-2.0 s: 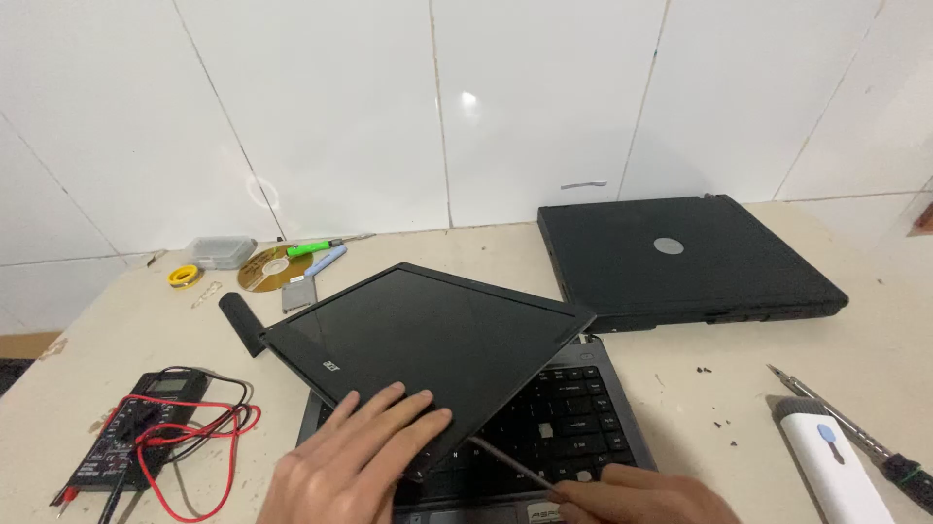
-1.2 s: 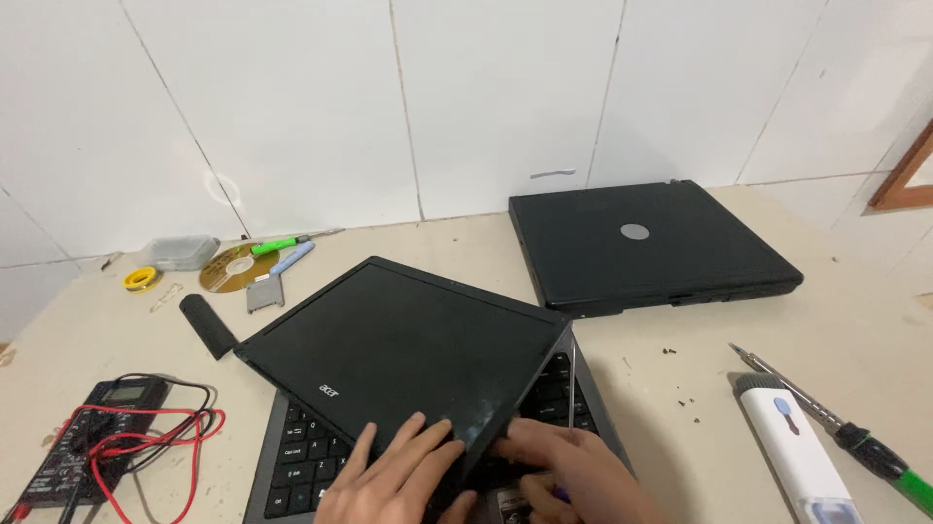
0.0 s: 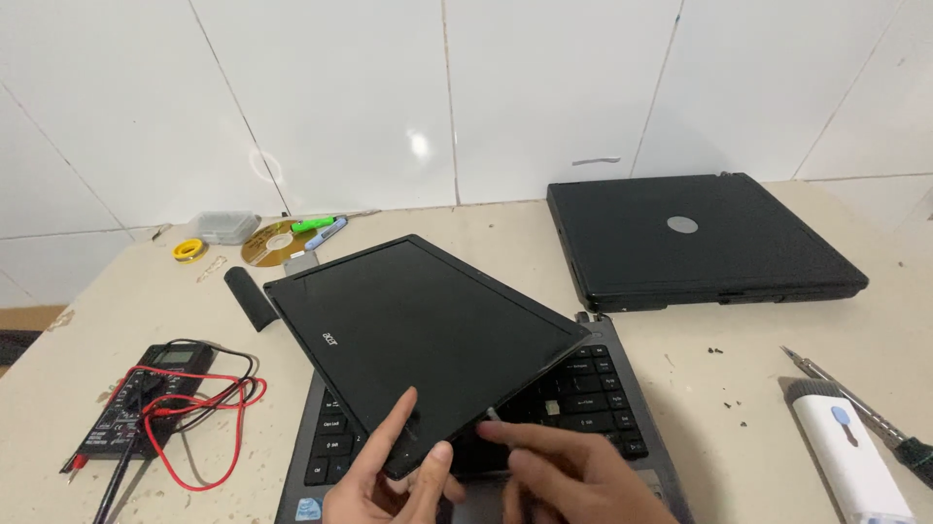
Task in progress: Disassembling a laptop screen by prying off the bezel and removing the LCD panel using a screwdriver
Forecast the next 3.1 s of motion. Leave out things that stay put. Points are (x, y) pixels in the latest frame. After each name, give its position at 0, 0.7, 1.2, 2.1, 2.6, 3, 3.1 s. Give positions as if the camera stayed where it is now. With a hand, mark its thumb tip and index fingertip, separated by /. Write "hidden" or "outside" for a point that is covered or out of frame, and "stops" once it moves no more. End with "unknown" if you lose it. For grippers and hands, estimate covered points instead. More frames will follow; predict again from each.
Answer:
blue-handled screwdriver: (513, 444) (496, 454) (497, 467) (510, 463) (532, 438) (522, 453) (522, 454)
left hand: (444, 444)/(412, 389) (451, 442)/(430, 392) (416, 440)/(431, 405) (436, 447)/(359, 412) (443, 478)/(426, 453) unknown
right hand: (510, 453)/(474, 428) (495, 463)/(464, 428) (498, 472)/(468, 440) (511, 466)/(484, 442) (537, 446)/(500, 418) (522, 462)/(485, 431) (522, 460)/(485, 430)

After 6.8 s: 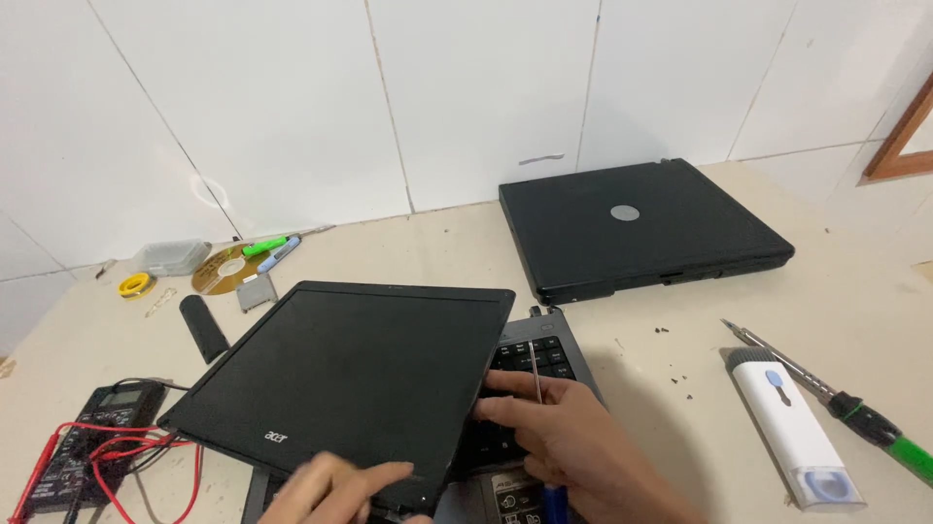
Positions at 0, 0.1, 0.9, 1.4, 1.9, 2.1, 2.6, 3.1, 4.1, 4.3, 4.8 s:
blue-handled screwdriver: (542, 410) (545, 410) (515, 432) (488, 431) (498, 450) (491, 458) (517, 451) (514, 453) (495, 453) (527, 466) (504, 468)
left hand: (404, 508)/(420, 471) (398, 519)/(422, 481) (391, 507)/(425, 478) (377, 483)/(424, 462) (440, 509)/(426, 446) (425, 492)/(370, 418) (430, 486)/(343, 431) (433, 497)/(398, 447) (417, 495)/(390, 467) outside/(434, 496) outside/(409, 500)
right hand: (483, 400)/(471, 381) (483, 403)/(474, 384) (448, 435)/(454, 397) (427, 461)/(413, 445) (446, 451)/(479, 448) (441, 464)/(469, 461) (451, 464)/(461, 472) (439, 459)/(451, 466) (496, 464)/(458, 444) (514, 480)/(489, 474) (507, 479)/(494, 488)

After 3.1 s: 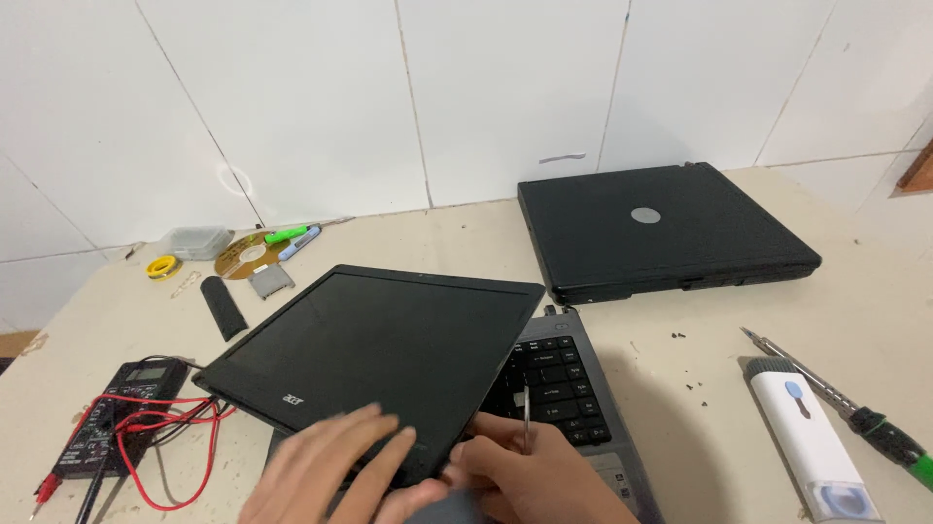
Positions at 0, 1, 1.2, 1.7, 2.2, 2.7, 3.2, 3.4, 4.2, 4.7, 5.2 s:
black Acer laptop screen assembly: (379, 361) (365, 362) (372, 368) (366, 362) (361, 364) (353, 365) (349, 361) (346, 363) (329, 374) (327, 386) (335, 378)
blue-handled screwdriver: (526, 442) (507, 442) (537, 457) (514, 459) (503, 464) (498, 457) (492, 447) (489, 445) (480, 432) (510, 402) (506, 443)
left hand: (445, 480)/(413, 431) (429, 479)/(403, 451) (455, 516)/(444, 482) (425, 511)/(419, 485) (421, 501)/(413, 484) (422, 501)/(416, 482) (416, 483)/(400, 448) (403, 492)/(394, 464) (408, 501)/(399, 474) (414, 519)/(399, 502) (405, 503)/(394, 479)
right hand: (452, 445)/(464, 451) (507, 453)/(471, 432) (525, 470)/(499, 464) (517, 469)/(503, 478) (508, 476)/(478, 456) (502, 467)/(474, 444) (495, 457)/(475, 446) (493, 457)/(475, 453) (485, 444)/(474, 452) (518, 414)/(504, 411) (502, 448)/(485, 436)

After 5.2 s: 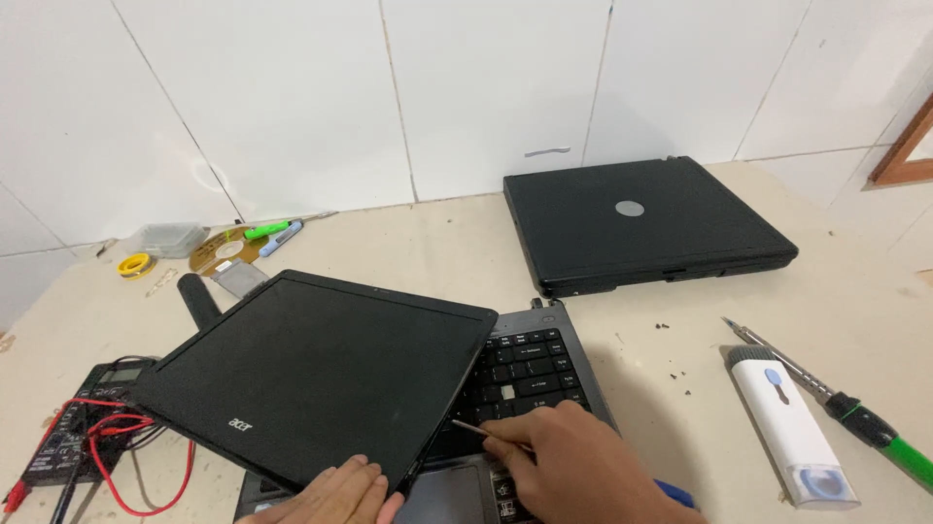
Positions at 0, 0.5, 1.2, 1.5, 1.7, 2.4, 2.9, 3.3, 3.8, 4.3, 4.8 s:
blue-handled screwdriver: (496, 437) (493, 436) (493, 432) (492, 431) (491, 433) (486, 435) (478, 436) (480, 425) (505, 416) (524, 397) (532, 412)
left hand: (394, 500)/(382, 476) (392, 507)/(383, 480) (391, 489)/(376, 474) (395, 497)/(382, 478) (396, 502)/(385, 480) (382, 523)/(389, 484) (370, 492)/(374, 469) (359, 488)/(374, 462) (400, 507)/(398, 504) (372, 499)/(388, 460) (400, 475)/(366, 460)
right hand: (491, 442)/(474, 430) (493, 442)/(468, 433) (495, 442)/(472, 434) (494, 438)/(468, 440) (492, 439)/(465, 444) (483, 440)/(481, 448) (476, 444)/(476, 461) (484, 427)/(499, 447) (503, 417)/(520, 426) (525, 403)/(541, 417) (529, 412)/(546, 426)

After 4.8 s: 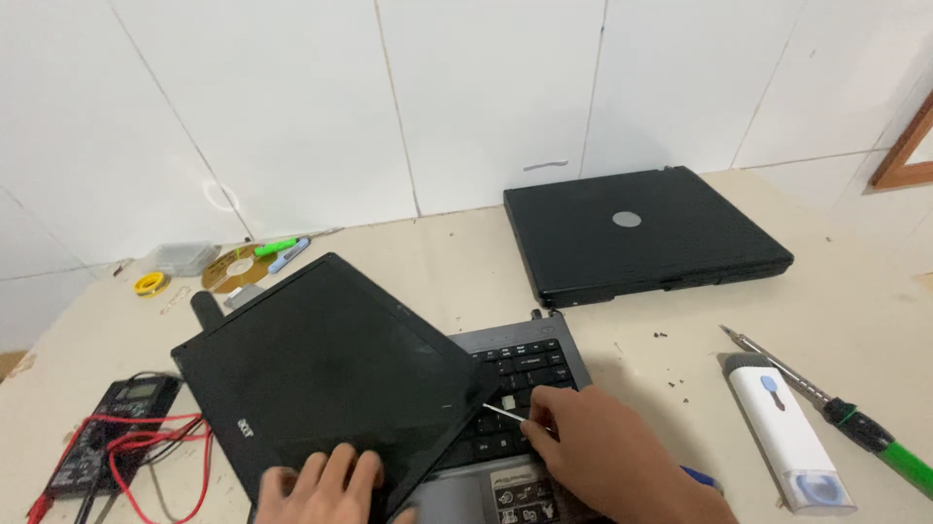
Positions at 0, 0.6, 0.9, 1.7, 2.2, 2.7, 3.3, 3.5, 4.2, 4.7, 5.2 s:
black Acer laptop screen assembly: (332, 384) (326, 383) (327, 387) (332, 388) (328, 398) (333, 403) (410, 399) (383, 406) (378, 405) (377, 405) (370, 401)
blue-handled screwdriver: (528, 422) (524, 428) (524, 429) (544, 402) (524, 403) (520, 391) (535, 476) (484, 492) (499, 512) (511, 503) (502, 474)
left hand: (402, 487)/(369, 473) (447, 459)/(430, 438) (443, 462)/(430, 450) (455, 459)/(421, 456) (263, 430)/(224, 455) (216, 433)/(221, 448) (327, 388)/(303, 391) (380, 433)/(369, 420) outside outside outside
right hand: (525, 423)/(542, 436) (521, 431)/(539, 443) (522, 430)/(541, 444) (540, 406)/(555, 418) (484, 404)/(483, 399) (486, 392)/(483, 420) (509, 489)/(494, 499) (470, 515)/(450, 520) outside (512, 509)/(530, 503) (505, 470)/(517, 473)

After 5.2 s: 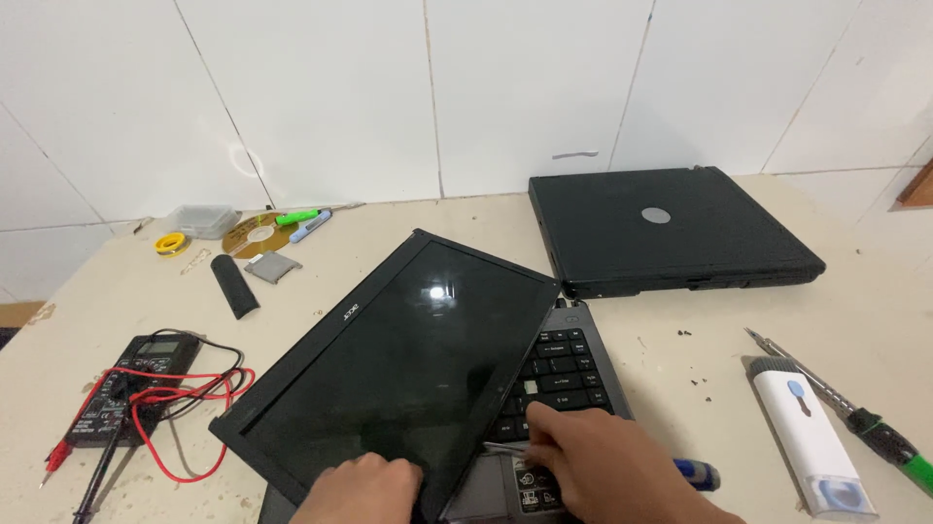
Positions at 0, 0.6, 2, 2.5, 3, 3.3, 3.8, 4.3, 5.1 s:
black Acer laptop screen assembly: (397, 373) (395, 363) (372, 368) (370, 369) (362, 371) (368, 367) (366, 370) (351, 376) (353, 377)
blue-handled screwdriver: (528, 454) (529, 430) (607, 398) (558, 427) (563, 402) (583, 410) (570, 424) (562, 435) (545, 434)
left hand: (403, 507)/(399, 504) (324, 490)/(346, 477) (411, 451)/(396, 437) (455, 435)/(408, 418) (453, 426)/(420, 412) (447, 431)/(416, 407) (449, 458)/(441, 391) (461, 438)/(442, 409) (471, 406)/(456, 394)
right hand: (531, 450)/(543, 455) (529, 435)/(533, 422) (609, 408)/(625, 410) (559, 431)/(575, 438) (570, 413)/(578, 417) (583, 412)/(601, 423) (572, 427)/(582, 439) (564, 441)/(574, 454) (548, 439)/(551, 446)

